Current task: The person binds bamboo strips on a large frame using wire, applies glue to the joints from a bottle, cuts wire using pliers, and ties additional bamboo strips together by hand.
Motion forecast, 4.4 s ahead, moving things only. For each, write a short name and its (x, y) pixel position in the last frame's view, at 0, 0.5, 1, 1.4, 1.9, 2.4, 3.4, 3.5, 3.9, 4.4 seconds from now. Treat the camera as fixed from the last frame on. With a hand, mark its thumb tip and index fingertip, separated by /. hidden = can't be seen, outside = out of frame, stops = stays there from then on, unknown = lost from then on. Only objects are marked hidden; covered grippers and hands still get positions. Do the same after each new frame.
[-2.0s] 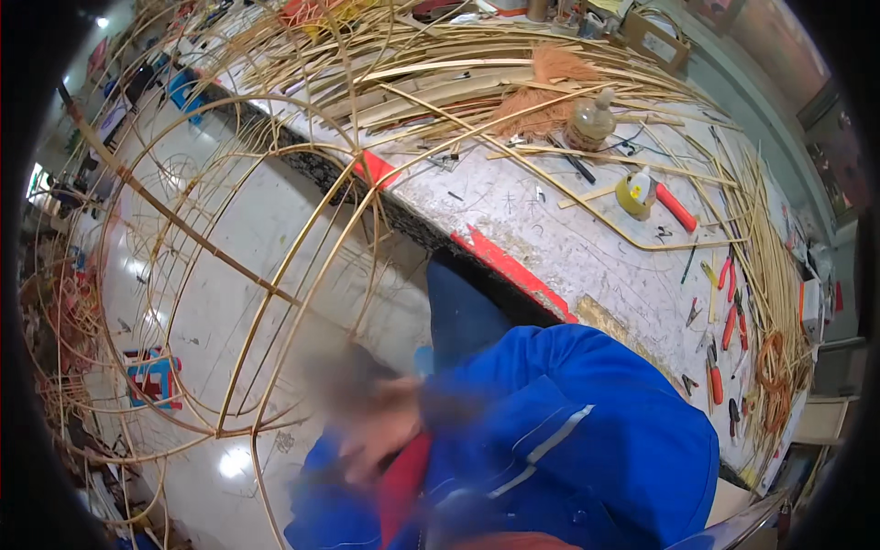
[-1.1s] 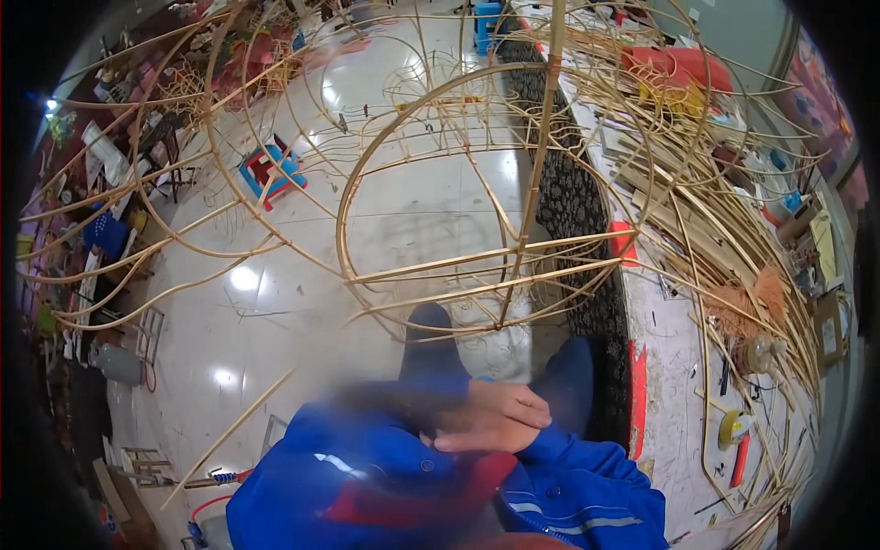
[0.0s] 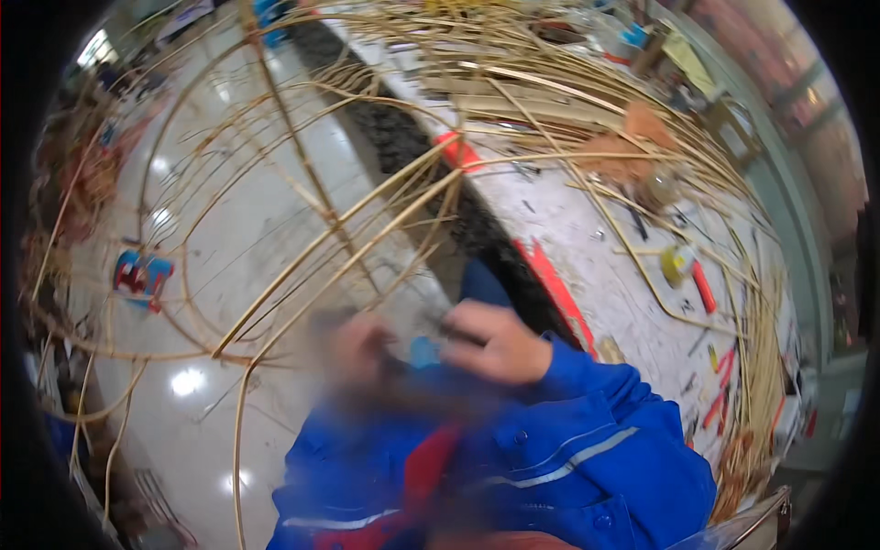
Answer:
black-handled pliers: (454, 331) (600, 272) stops
thin binding wire: hidden hidden (606, 141) (425, 307) (409, 343) (426, 268) (387, 360) (388, 353) (416, 333) (386, 341)
left hand: (371, 337)/(384, 340) (355, 351)/(358, 359) (375, 368)/(377, 371) (401, 332)/(401, 317) (304, 345)/(330, 351) (334, 366)/(347, 375) (373, 353)/(374, 352) (381, 347)/(378, 358) (363, 360)/(368, 371) (376, 342)/(390, 357)
right hand: (454, 356)/(454, 339) (590, 223)/(600, 220) (608, 116)/(603, 118) (443, 300)/(443, 295) (433, 346)/(436, 340) (484, 187)/(486, 186) (395, 372)/(402, 365) (399, 359)/(408, 353) (465, 290)/(465, 295) (391, 329)/(388, 343)

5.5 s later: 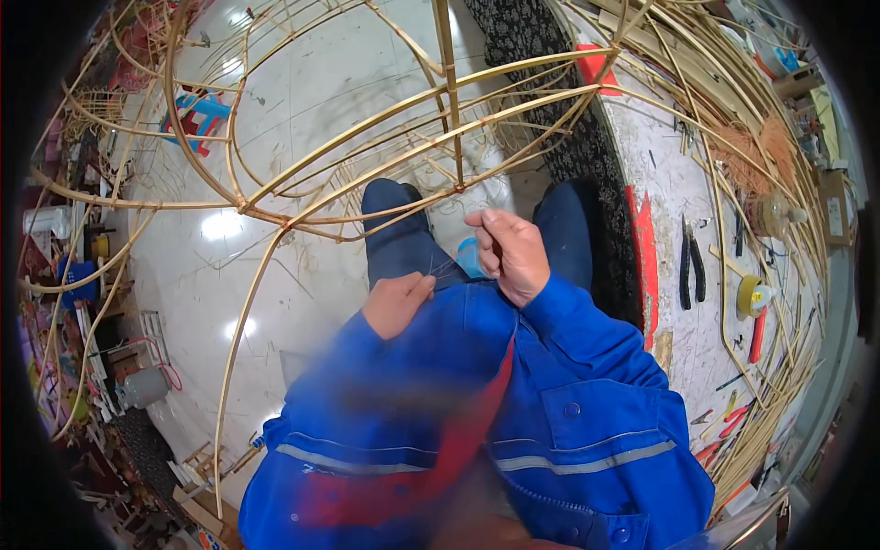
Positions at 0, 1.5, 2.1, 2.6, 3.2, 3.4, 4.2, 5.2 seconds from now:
thin binding wire: (451, 256) (510, 229) (458, 216) (490, 191) (495, 160) (491, 125) (468, 117) (471, 218)
left hand: (429, 279)/(424, 296) (365, 262)/(367, 266) (459, 228)/(453, 222) (476, 193)/(476, 192) (443, 132)/(444, 124) (443, 134)/(444, 126) (450, 141)/(446, 121) (471, 303)/(476, 286)
right hand: (489, 211)/(469, 224) (720, 191)/(704, 185) (470, 233)/(458, 202) (508, 198)/(506, 192) (535, 183)/(531, 183) (535, 132)/(534, 128) (484, 108)/(484, 104) (487, 165)/(473, 172)

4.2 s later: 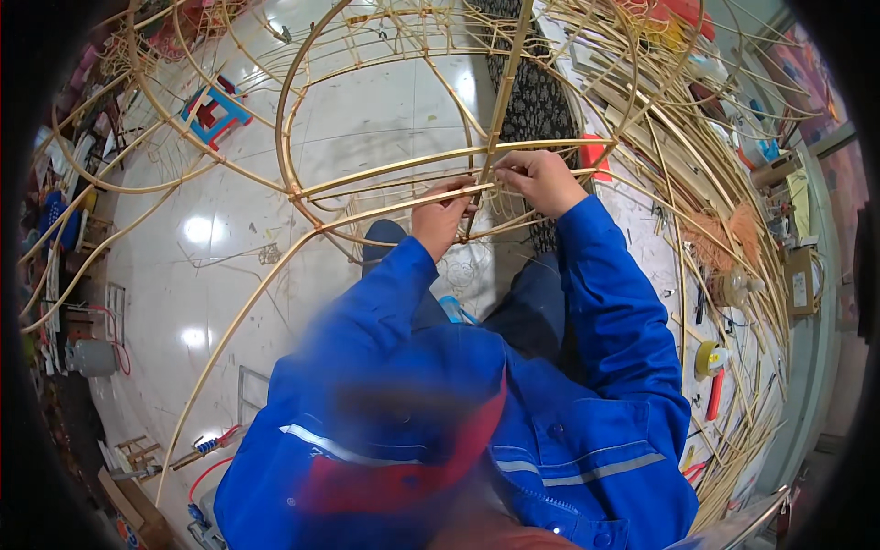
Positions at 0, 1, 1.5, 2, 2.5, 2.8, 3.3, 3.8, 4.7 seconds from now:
thin binding wire: (487, 179) (474, 264) (439, 227) (477, 213) (482, 182) (484, 185) (485, 233) (471, 212) (479, 183)
left hand: (466, 197)/(466, 179) (461, 338)/(467, 324) (370, 311)/(355, 318) (463, 187)/(469, 178) (468, 190)/(480, 174) (475, 200)/(481, 181) (477, 310)/(478, 305) (446, 238)/(444, 225) (460, 193)/(471, 172)
right hand: (503, 174)/(503, 171) (496, 221)/(481, 226) (487, 216)/(478, 219) (490, 233)/(480, 226) (506, 173)/(494, 168) (497, 170)/(478, 170) (547, 203)/(538, 202) (492, 230)/(480, 225) (487, 166)/(491, 175)

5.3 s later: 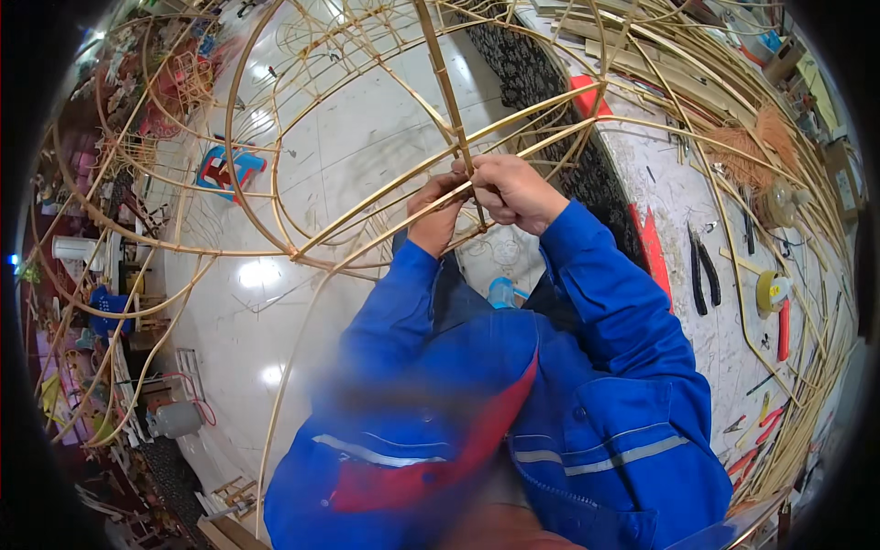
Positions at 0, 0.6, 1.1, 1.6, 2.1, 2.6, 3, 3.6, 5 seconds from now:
thin binding wire: (470, 181) (465, 206) (466, 200) (475, 178) (471, 168) (430, 181) (476, 185) (502, 188) (426, 169)
left hand: (464, 189)/(464, 175) (453, 265)/(455, 260) (473, 279)/(468, 257) (433, 180)/(445, 166) (431, 174)/(457, 162) (413, 187)/(425, 167) (453, 171)/(476, 166) (449, 165)/(467, 155) (412, 177)/(400, 152)
right hand: (479, 179)/(455, 175) (525, 170)/(513, 178) (478, 203)/(467, 207) (497, 176)/(494, 182) (496, 163)/(499, 160) (439, 180)/(442, 172) (508, 201)/(507, 207) (539, 210)/(553, 235) (434, 182)/(431, 172)

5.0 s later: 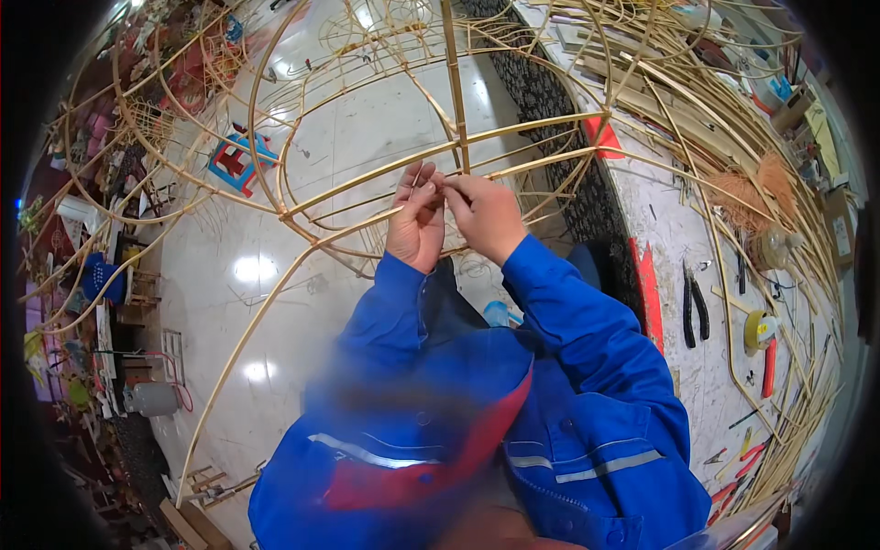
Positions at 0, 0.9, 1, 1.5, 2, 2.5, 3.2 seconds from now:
thin binding wire: (443, 184) (500, 220) (497, 216) (478, 193) (454, 189) (484, 200) (501, 169)
left hand: (429, 189)/(420, 165) (458, 184)/(482, 185) (459, 183)/(482, 184) (461, 184)/(485, 182) (440, 190)/(440, 171) (469, 188)/(479, 177) (474, 192)/(487, 177)
right hand: (449, 197)/(447, 188) (526, 246)/(532, 268) (516, 234)/(527, 259) (486, 190)/(495, 196) (455, 197)/(460, 182) (508, 201)/(496, 208) (522, 161)/(528, 158)

